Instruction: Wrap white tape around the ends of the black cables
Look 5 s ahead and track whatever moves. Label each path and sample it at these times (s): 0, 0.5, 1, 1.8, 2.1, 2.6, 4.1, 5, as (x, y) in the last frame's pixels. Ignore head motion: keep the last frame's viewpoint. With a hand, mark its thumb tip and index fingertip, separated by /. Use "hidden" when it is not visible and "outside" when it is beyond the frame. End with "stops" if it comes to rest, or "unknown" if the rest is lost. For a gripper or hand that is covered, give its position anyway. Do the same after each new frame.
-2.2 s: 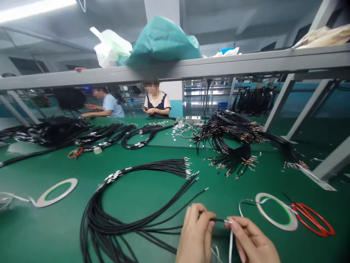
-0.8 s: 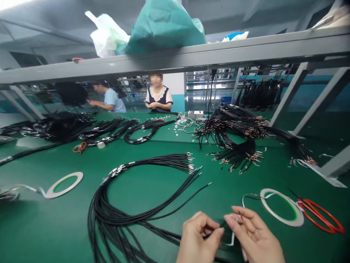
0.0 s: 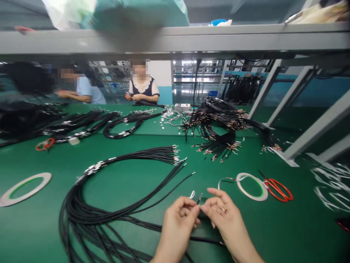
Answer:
black cable with stripped end: (197, 203) (202, 220) (199, 222) (192, 207) (194, 197) (197, 209) (198, 208) (198, 205)
strip of white tape: (193, 195) (211, 218) (209, 218) (199, 224) (205, 217) (206, 213) (204, 228) (207, 236)
left hand: (202, 207)/(198, 209) (214, 225)/(215, 216) (211, 222)/(214, 216) (202, 205)/(202, 205) (196, 201)/(199, 197) (201, 212)/(201, 201) (202, 209)/(205, 202) (204, 202)/(203, 202)
right hand: (205, 205)/(209, 193) (201, 227)/(204, 188) (201, 226)/(201, 192) (206, 207)/(202, 212) (211, 202)/(208, 205) (209, 205)/(207, 211) (207, 204)/(206, 210) (206, 204)/(205, 210)

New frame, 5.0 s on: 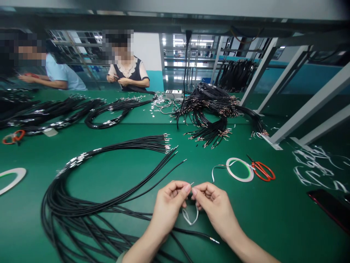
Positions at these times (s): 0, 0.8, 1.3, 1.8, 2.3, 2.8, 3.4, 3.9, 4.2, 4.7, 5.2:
left hand: (192, 188)/(191, 188) (190, 187)/(189, 193) (184, 184)/(186, 190) (187, 192)/(184, 181) (188, 195)/(190, 186) (189, 196)/(192, 187) (188, 195)/(189, 184) (189, 196)/(192, 187) (191, 193)/(191, 188) (190, 187)/(191, 193) (187, 186)/(189, 191)

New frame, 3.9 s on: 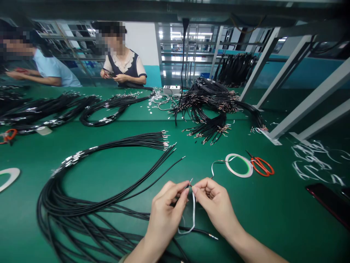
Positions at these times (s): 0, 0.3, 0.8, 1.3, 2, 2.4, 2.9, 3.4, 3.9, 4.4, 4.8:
strip of white tape: (194, 219) (194, 219) (191, 219) (191, 219) (186, 221) stops
left hand: (187, 194)/(191, 184) (189, 190)/(190, 186) (188, 184)/(189, 190) (185, 184)/(187, 188) (187, 184)/(188, 188) (186, 183)/(188, 188) (184, 183)/(189, 188) (187, 184)/(190, 190) (188, 184)/(190, 190) (186, 184)/(189, 192) (184, 183)/(187, 192)
right hand: (194, 187)/(195, 194) (194, 187)/(195, 194) (191, 191)/(192, 196) (193, 189)/(192, 195) (190, 193)/(189, 197) (190, 194)/(188, 199) (191, 192)/(190, 196) stops

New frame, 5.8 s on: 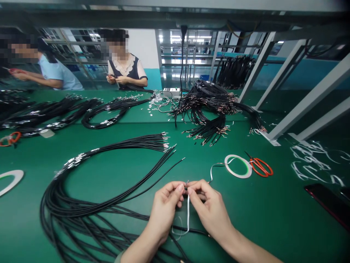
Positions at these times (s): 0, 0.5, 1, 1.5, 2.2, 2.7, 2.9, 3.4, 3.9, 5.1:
left hand: (185, 185)/(187, 186) (183, 186)/(186, 189) (186, 188)/(185, 186) (186, 187)/(186, 188) (188, 188)/(186, 188) (189, 189)/(186, 192) (188, 188)/(187, 192) (185, 188)/(186, 200) (184, 188)/(184, 201) (185, 193)/(183, 200)
right hand: (190, 191)/(189, 195) (189, 191)/(187, 196) (188, 190)/(188, 195) (189, 189)/(188, 194) (190, 187)/(189, 193) (189, 189)/(188, 194) (189, 188)/(188, 194) (188, 188)/(187, 194) (187, 189)/(186, 192) (189, 187)/(193, 181)

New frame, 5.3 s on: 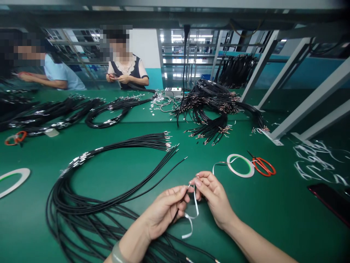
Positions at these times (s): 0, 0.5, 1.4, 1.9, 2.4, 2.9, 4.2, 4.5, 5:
black cable with stripped end: (185, 191) (183, 198) (191, 232) stops
black cable with stripped end: (157, 183) (157, 183) (175, 172) (184, 191) (181, 199) (180, 196) (180, 191) (184, 183) (187, 189)
strip of white tape: (196, 212) (197, 208) (195, 197) (192, 203) (194, 187) (189, 188) (189, 208) (196, 198) (196, 194)
left hand: (188, 188)/(193, 192) (192, 191)/(193, 201) (178, 171)/(180, 172) (190, 188)/(192, 195) (194, 191)/(191, 188) (195, 192)/(182, 187) (191, 187)/(191, 189) (188, 186)/(189, 176) (191, 194)/(193, 184)
right hand: (198, 180)/(198, 178) (202, 177)/(200, 177) (208, 172)/(212, 170) (200, 181)/(205, 176) (203, 185)/(194, 182) (196, 189)/(187, 183) (191, 190)/(189, 192) (201, 178)/(198, 182) (198, 189)/(198, 193)

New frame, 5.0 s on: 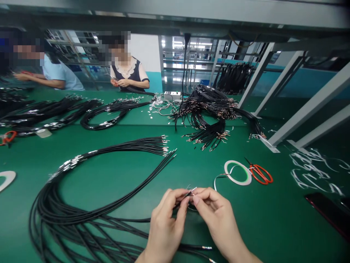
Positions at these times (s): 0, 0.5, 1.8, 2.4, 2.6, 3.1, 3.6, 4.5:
strip of white tape: (192, 204) (193, 197) (191, 197) (188, 218) (189, 216) (190, 217) (191, 217) (191, 215)
left hand: (187, 204)/(190, 193) (188, 206)/(193, 195) (191, 197)/(192, 196) (188, 191)/(187, 191) (187, 192)/(188, 194) (188, 192)/(187, 199) (192, 196)/(188, 197) (186, 193)/(188, 206)
right hand: (195, 199)/(194, 203) (196, 196)/(196, 203) (192, 198)/(192, 204) (192, 196)/(189, 196) (192, 196)/(191, 200) (193, 196)/(190, 199) (192, 195)/(191, 199) (190, 195)/(187, 197)

